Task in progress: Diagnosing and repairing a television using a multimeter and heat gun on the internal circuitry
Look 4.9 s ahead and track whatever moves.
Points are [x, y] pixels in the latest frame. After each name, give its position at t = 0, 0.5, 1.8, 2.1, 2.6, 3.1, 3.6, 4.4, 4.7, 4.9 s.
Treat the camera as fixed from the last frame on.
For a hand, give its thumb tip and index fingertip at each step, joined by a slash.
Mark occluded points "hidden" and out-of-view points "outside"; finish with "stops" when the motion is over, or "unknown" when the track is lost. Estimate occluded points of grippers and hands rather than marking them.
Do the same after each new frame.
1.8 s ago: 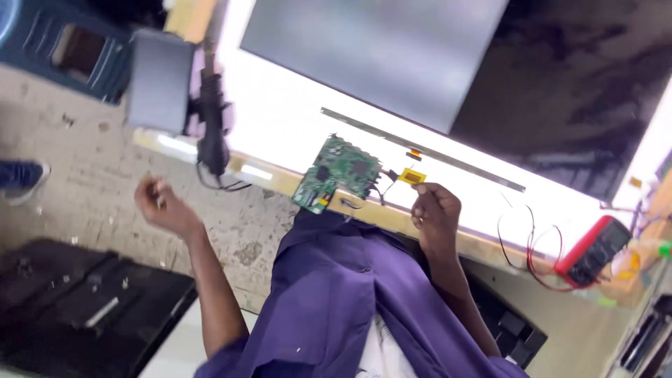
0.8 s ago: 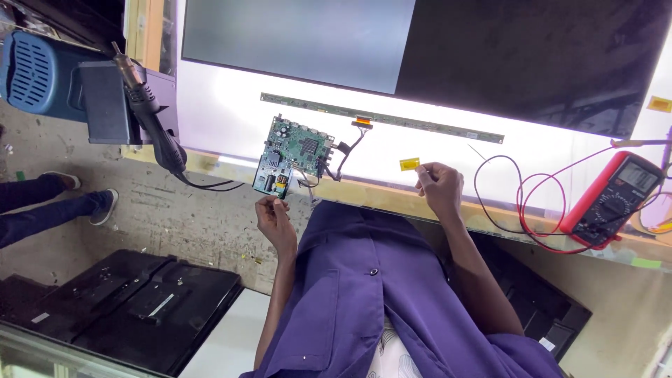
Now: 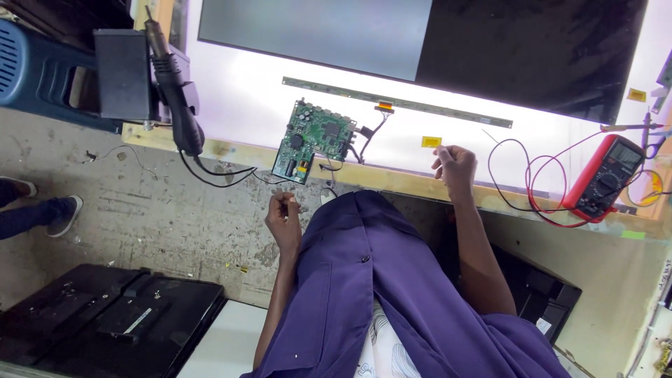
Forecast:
long narrow circuit strip: [396, 102] [396, 102] [414, 110] [409, 106] [399, 101] [399, 103] [416, 102] [467, 91] [583, 47] outside
left hand: [289, 199]/[293, 197] [281, 204]/[284, 202] [379, 136]/[378, 124] [376, 117]/[373, 130] [372, 134]/[369, 127] [379, 133]/[373, 129] [382, 106]/[365, 111] [401, 106]/[398, 112] [400, 117]/[397, 114] [397, 120]/[391, 109]
right hand: [441, 147]/[436, 153] [442, 147]/[436, 156] [391, 109]/[396, 115] [380, 113]/[385, 107] [393, 112]/[394, 102] [393, 109]/[394, 106] [397, 113]/[403, 103] [422, 104]/[426, 93] [502, 78]/[516, 59] [602, 41]/[620, 25]

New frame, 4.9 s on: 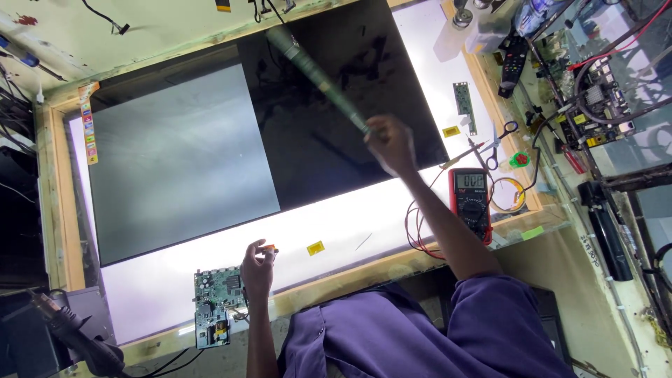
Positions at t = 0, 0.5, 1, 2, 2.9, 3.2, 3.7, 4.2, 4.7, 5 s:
long narrow circuit strip: [362, 124] [417, 96] [424, 88] [491, 116] [491, 116] hidden hidden hidden hidden hidden
red multimeter with leads: [470, 204] [470, 204] [470, 204] [472, 194] [525, 169] [529, 179] stops
left hand: [271, 251]/[265, 242] [268, 249]/[260, 238] [259, 252]/[241, 242] [295, 268]/[296, 259] [288, 277]/[290, 270] [279, 282]/[279, 276] [200, 367]/[210, 359] [241, 343]/[237, 334] [255, 341]/[254, 329] [246, 364]/[241, 341]
right hand: [365, 137]/[368, 124] [422, 73]/[425, 60] [445, 102]/[446, 80] [457, 218]/[473, 196] [474, 191]/[496, 166] [442, 208]/[446, 191] [354, 222]/[361, 197] [244, 323]/[239, 306] [240, 336]/[248, 327] [235, 329]/[240, 328]

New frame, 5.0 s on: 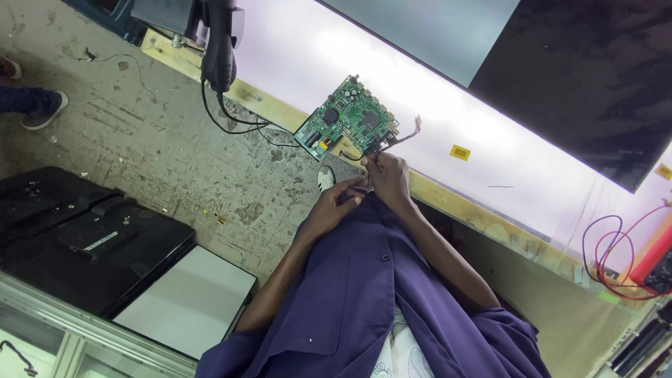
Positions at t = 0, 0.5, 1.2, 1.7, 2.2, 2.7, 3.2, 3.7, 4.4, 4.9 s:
green TV main board with cable: [348, 120] [360, 137] [353, 224] [384, 250] [449, 249] [469, 245] [447, 225] [438, 221] [430, 220] [419, 216]
left hand: [360, 199]/[365, 177] [319, 209]/[323, 204] [301, 246]/[304, 245] [323, 285]/[327, 284] [327, 299]/[329, 298] [316, 304]/[319, 301] [301, 314]/[304, 309] [319, 283]/[320, 279] [304, 274]/[310, 269] [303, 270]/[307, 265]
right hand: [365, 162]/[367, 165] [371, 180]/[368, 185] [369, 246]/[371, 252] [392, 265]/[393, 274] [453, 266]/[447, 265] [473, 266]/[467, 263] [448, 245]/[445, 242] [462, 227]/[460, 228] [454, 223]/[462, 216] [444, 231]/[457, 228]

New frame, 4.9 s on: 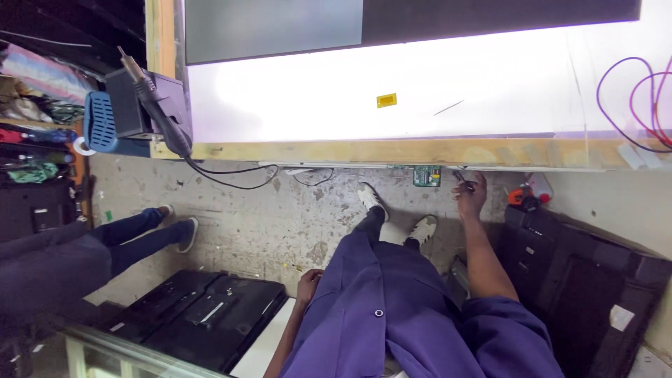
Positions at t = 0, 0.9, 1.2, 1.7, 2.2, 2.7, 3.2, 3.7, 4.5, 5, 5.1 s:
small yellow flex chip: [386, 101] [386, 101] [386, 101] [390, 105] [404, 100] [556, 11] outside hidden hidden hidden hidden
hot air station with heat gun: [144, 105] [144, 105] [144, 105] [144, 105] [144, 105] [144, 105] [144, 105] [144, 105] [141, 88] [93, 135] [84, 152]
left hand: [322, 272]/[327, 267] [326, 247]/[329, 244] [314, 240]/[320, 236] [304, 222]/[310, 219] [330, 218]/[334, 215] [336, 219]/[340, 215] [333, 218]/[336, 215] [283, 212]/[290, 216] [146, 112]/[87, 93] [99, 158]/[48, 150] [87, 173]/[39, 168]
right hand: [460, 181]/[474, 171] [378, 107]/[404, 90] [378, 103]/[390, 90] [387, 103]/[391, 95] [407, 95]/[411, 87] [561, 7]/outside outside outside [271, 134]/[265, 117] [275, 151]/[265, 135] [265, 149]/[255, 133]

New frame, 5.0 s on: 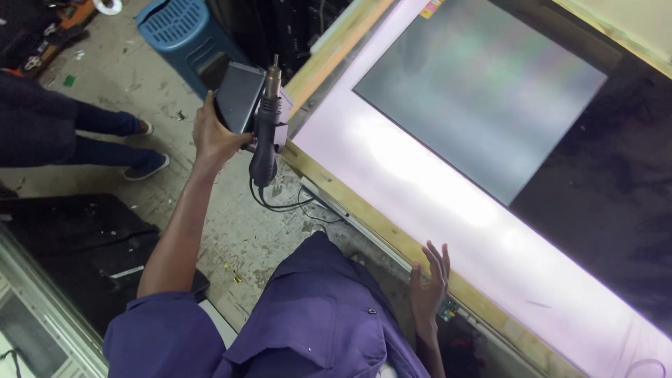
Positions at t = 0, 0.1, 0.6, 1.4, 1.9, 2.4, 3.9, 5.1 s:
hot air station with heat gun: [247, 102] [225, 109] [211, 112] [265, 117] [285, 119] [281, 113] hidden hidden
left hand: [251, 138]/[209, 92] [227, 142]/[182, 100] [209, 130]/[183, 102] unknown
right hand: [415, 262]/[421, 246] [408, 253]/[413, 238] [304, 92]/[302, 77] unknown

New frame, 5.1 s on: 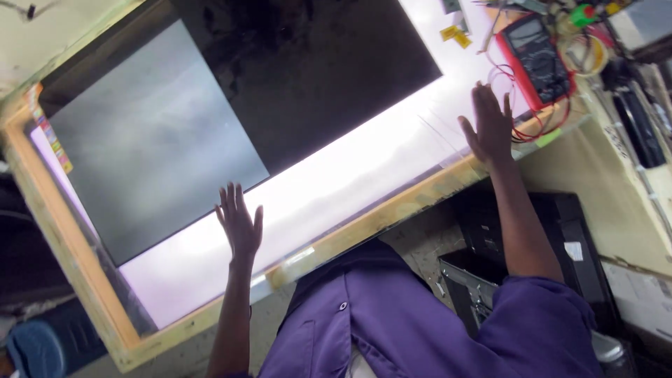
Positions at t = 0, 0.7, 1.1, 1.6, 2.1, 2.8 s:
large LCD panel: [220, 89] [212, 109] [206, 119] [223, 164] [237, 203] [245, 214]
left hand: [260, 205]/[239, 185] [241, 198]/[212, 185] [242, 213]/[213, 199] [246, 246]/[217, 232] [250, 276]/[220, 262] [260, 294]/[232, 280]
right hand: [456, 118]/[472, 88] [363, 148]/[369, 112] [358, 164]/[367, 126] [360, 199]/[366, 166] [363, 229]/[370, 197] [375, 246]/[381, 217]

